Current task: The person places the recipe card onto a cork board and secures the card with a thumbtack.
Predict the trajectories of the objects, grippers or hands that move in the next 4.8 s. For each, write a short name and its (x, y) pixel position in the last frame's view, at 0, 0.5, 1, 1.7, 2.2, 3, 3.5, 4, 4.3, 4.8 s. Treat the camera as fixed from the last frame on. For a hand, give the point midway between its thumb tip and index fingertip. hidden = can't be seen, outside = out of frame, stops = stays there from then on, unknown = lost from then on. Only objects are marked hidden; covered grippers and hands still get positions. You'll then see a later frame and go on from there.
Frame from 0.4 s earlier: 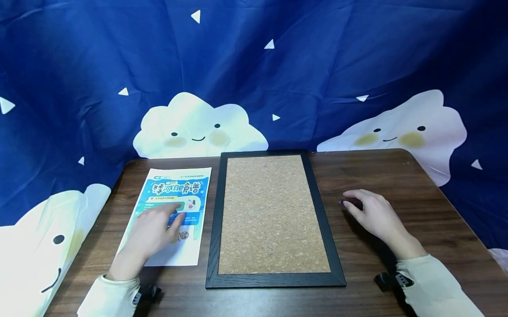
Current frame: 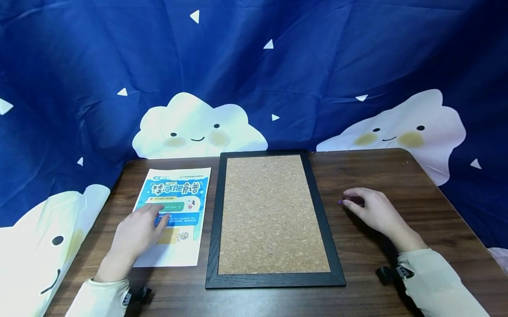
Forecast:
colorful printed recipe card: (167, 213) (167, 213) (167, 213) (167, 214) (166, 214) (161, 208) (169, 206) (192, 203) (205, 200) (222, 202)
small purple thumbtack: (340, 203) (339, 201) (339, 201) (341, 202) (343, 201) (343, 200) (343, 198) (336, 195) (331, 192) (325, 191)
left hand: (172, 212) (155, 216) (150, 220) (145, 219) (140, 217) (131, 212) (139, 209) (161, 208) (176, 207) (192, 207)
right hand: (350, 197) (345, 198) (345, 201) (347, 201) (349, 199) (350, 197) (350, 195) (343, 192) (338, 190) (332, 189)

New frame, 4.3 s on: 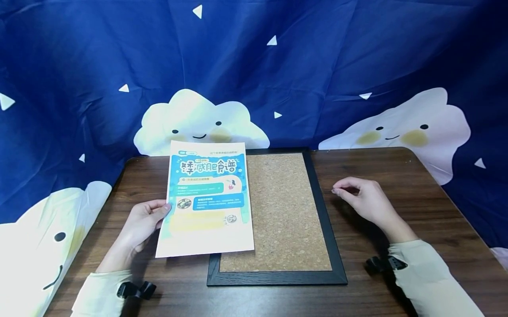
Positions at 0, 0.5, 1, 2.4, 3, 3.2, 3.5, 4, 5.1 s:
colorful printed recipe card: (207, 198) (223, 200) (236, 200) (263, 204) (269, 204) (269, 204) (270, 205) (270, 205) hidden
small purple thumbtack: (333, 191) (328, 189) (319, 187) (292, 179) (281, 174) (278, 172) (275, 168) (270, 164) hidden
left hand: (178, 204) (194, 205) (208, 205) (235, 208) (241, 207) stops
right hand: (340, 189) (335, 188) (326, 186) (297, 176) (286, 173) (283, 169) (281, 166) (276, 162) unknown

